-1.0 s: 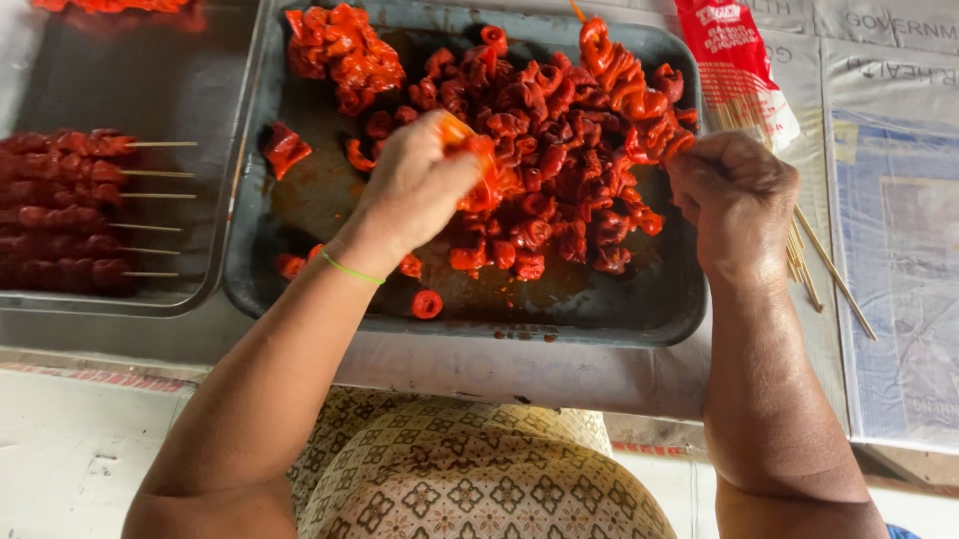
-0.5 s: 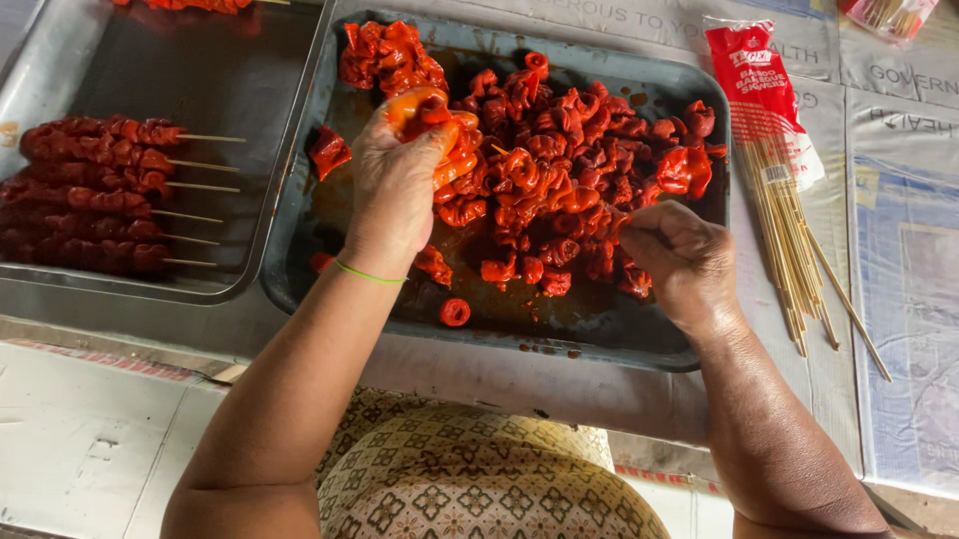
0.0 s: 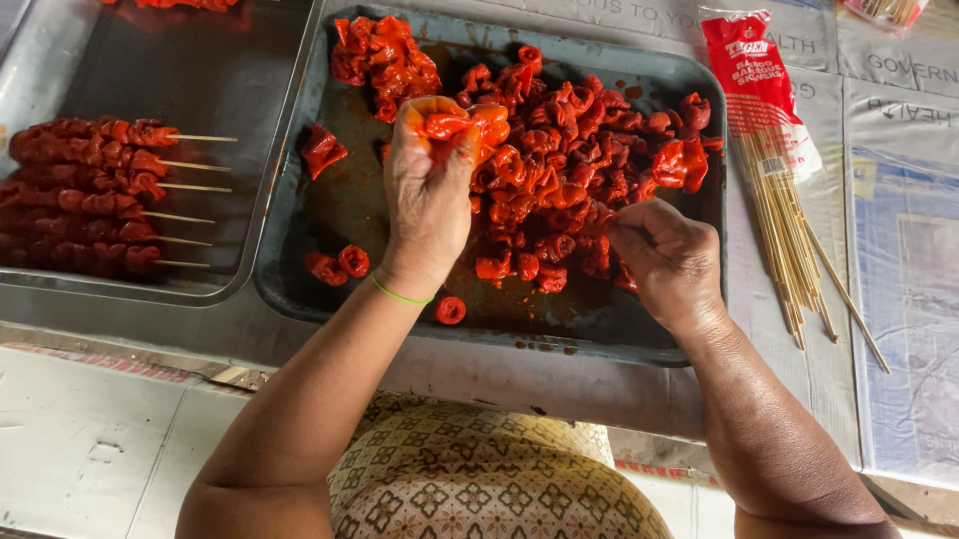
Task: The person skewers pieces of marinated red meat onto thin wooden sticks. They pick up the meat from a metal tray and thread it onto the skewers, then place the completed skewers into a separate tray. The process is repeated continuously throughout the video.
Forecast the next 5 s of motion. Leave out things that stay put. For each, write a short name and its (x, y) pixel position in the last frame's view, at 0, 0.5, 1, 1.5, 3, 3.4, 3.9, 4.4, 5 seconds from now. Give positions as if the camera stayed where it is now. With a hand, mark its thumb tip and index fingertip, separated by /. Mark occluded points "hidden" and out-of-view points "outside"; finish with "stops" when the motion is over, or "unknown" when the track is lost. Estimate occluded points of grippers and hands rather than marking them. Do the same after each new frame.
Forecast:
wooden skewer threaded with red meat: (542, 180) (545, 177) (539, 181) (529, 178) (530, 185) (522, 185) (511, 177) (508, 179) (410, 164)
piece of marinated red meat: (462, 127) (474, 134) (471, 134) (473, 148) (489, 153) (474, 150) (480, 159) (489, 172) hidden
left hand: (471, 132)/(461, 117) (462, 124)/(459, 113) (479, 133)/(481, 120) (454, 124)/(475, 143) (513, 176)/(505, 143) (497, 164)/(499, 144) (517, 176)/(522, 154) (531, 191)/(522, 152) (408, 166)/(413, 161)
right hand: (612, 227)/(614, 227) (603, 227)/(608, 222) (602, 227)/(607, 224) (593, 232)/(599, 230) (578, 233)/(584, 240) (577, 236)/(583, 243) (572, 242)/(577, 246) (582, 240)/(588, 245) (641, 215)/(642, 196)

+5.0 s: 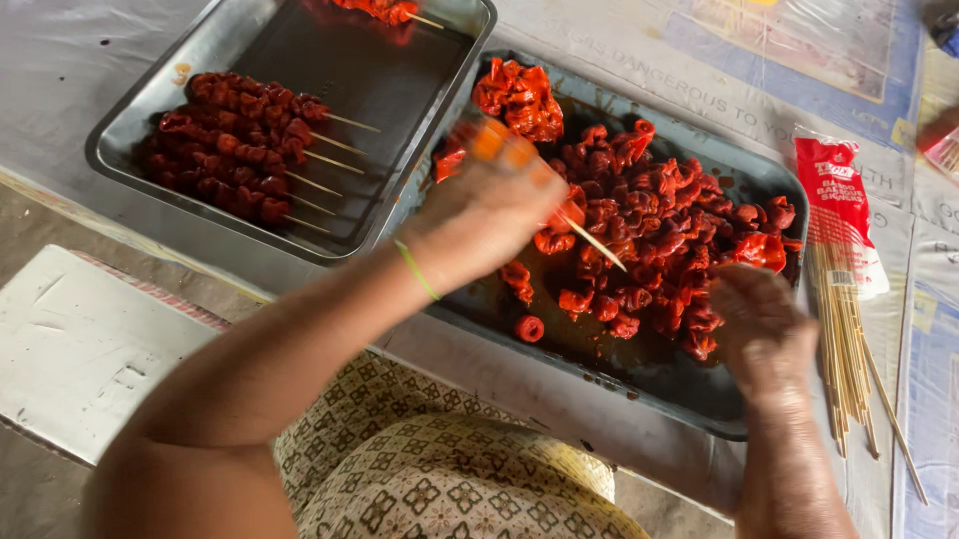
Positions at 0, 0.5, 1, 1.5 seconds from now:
wooden skewer threaded with red meat: (532, 195) (296, 79) (306, 83) (306, 83)
left hand: (535, 196)/(541, 193) (294, 71)/(313, 51) (543, 141)/(556, 76) (532, 129)/(553, 107)
right hand: (720, 291)/(724, 275) (820, 272)/(823, 268) (849, 285)/(845, 283) (793, 281)/(796, 273)

